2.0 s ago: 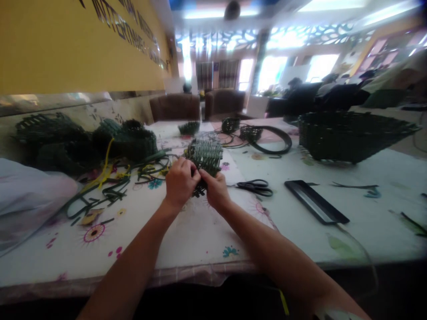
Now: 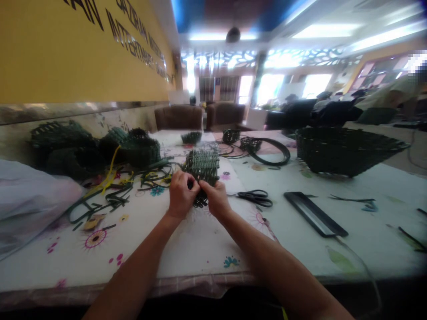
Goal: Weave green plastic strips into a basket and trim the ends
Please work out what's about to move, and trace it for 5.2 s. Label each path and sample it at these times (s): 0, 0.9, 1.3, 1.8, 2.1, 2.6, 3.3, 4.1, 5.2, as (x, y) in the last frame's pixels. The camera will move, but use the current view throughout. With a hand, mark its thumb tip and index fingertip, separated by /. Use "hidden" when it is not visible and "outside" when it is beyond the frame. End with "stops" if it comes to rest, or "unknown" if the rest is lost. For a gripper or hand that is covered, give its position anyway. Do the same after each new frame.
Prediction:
small unfinished green woven basket: (202, 170) (202, 168) (202, 169) (201, 170) (202, 169) (191, 171) (184, 178) (158, 196) (176, 192)
left hand: (194, 180)/(194, 184) (195, 181)/(194, 185) (196, 183)/(195, 185) (195, 183)/(194, 186) (197, 182)/(197, 186) (186, 176)/(181, 171) (163, 170)/(164, 167) (122, 193)/(134, 188) (154, 183)/(152, 176)
right hand: (200, 181)/(199, 182) (199, 181)/(199, 181) (200, 182)/(199, 181) (200, 183)/(201, 184) (200, 180)/(200, 180) (208, 171)/(207, 182) (196, 185)/(198, 193) (193, 185)/(188, 182) (198, 180)/(194, 178)

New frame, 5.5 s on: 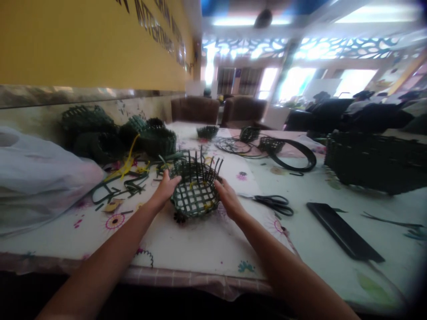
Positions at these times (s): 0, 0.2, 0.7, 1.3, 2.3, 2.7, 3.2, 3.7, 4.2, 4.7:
small unfinished green woven basket: (194, 188) (194, 190) (184, 196) (188, 198) (192, 215) (193, 217) (199, 197) (198, 202) (204, 219) (200, 181)
left hand: (182, 176)/(176, 168) (173, 170)/(174, 166) (174, 173)/(173, 165) (168, 169)/(177, 168) (174, 172)/(184, 176) (174, 171)/(183, 174) (163, 166)/(176, 169) (166, 167)/(175, 169) (182, 184)/(183, 180) (172, 177)/(169, 174)
right hand: (215, 181)/(212, 177) (217, 179)/(213, 177) (214, 184)/(209, 177) (228, 174)/(222, 177) (221, 175)/(224, 191) (222, 174)/(224, 190) (236, 169)/(235, 184) (233, 170)/(234, 186) (231, 167)/(231, 184) (225, 172)/(224, 162)

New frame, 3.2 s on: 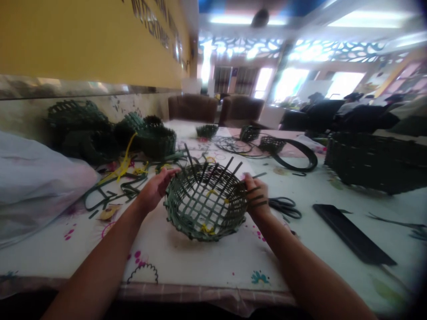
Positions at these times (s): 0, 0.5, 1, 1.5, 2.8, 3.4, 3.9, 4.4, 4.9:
small unfinished green woven basket: (206, 202) (205, 207) (213, 227) (206, 184) (227, 183) stops
left hand: (165, 168)/(179, 171) (169, 169)/(178, 171) (187, 188)/(187, 182) (174, 179)/(171, 176) (194, 192)/(187, 195) (189, 191)/(188, 186) (191, 195)/(196, 190) (191, 197)/(195, 194) (191, 191)/(186, 193)
right hand: (245, 171)/(244, 187) (242, 172)/(243, 189) (242, 169)/(240, 187) (235, 174)/(231, 164) (257, 168)/(253, 157) (258, 169)/(254, 158) (260, 169)/(255, 159) (259, 169)/(256, 162) (255, 171)/(251, 162)

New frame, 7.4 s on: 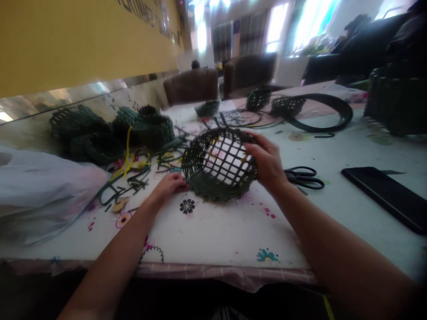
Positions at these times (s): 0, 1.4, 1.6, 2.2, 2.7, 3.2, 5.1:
right hand: (245, 145)/(240, 133) (243, 147)/(239, 135) (242, 147)/(237, 135) (240, 150)/(236, 137) (240, 150)/(234, 137) (240, 150)/(235, 136) (235, 155)/(230, 142)

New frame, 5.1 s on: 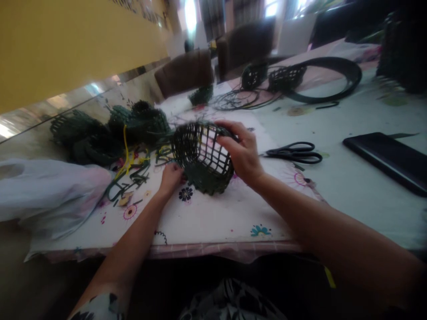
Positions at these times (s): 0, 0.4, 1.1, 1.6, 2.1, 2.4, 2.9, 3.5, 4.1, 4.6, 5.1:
right hand: (221, 138)/(214, 125) (221, 138)/(214, 125) (226, 135)/(220, 123) (225, 137)/(218, 122) (225, 137)/(218, 122) (229, 133)/(222, 121) (228, 134)/(220, 122) (221, 141)/(212, 125) (221, 140)/(212, 128) (222, 139)/(214, 126) (224, 137)/(216, 125)

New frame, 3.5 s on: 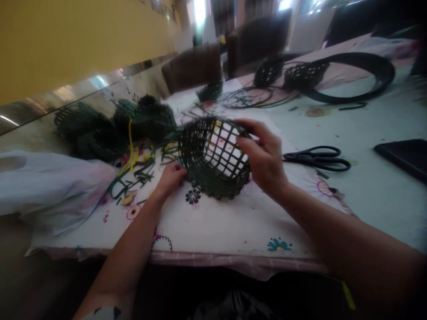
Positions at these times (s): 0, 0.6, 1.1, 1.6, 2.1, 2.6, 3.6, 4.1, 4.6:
small unfinished green woven basket: (215, 157) (214, 159) (215, 157) (216, 157) (222, 155) (227, 153) (224, 154) (224, 155) (231, 155)
left hand: (187, 172)/(182, 173) (189, 170)/(183, 172) (189, 169)/(183, 171) (190, 170)/(183, 172) (194, 174)/(188, 176) (198, 180)/(195, 183) (195, 187)/(193, 191) stops
right hand: (240, 141)/(231, 123) (239, 140)/(229, 126) (240, 139)/(232, 124) (242, 136)/(234, 123) (248, 120)/(244, 107) (207, 178)/(201, 180) (204, 179)/(203, 180) stops

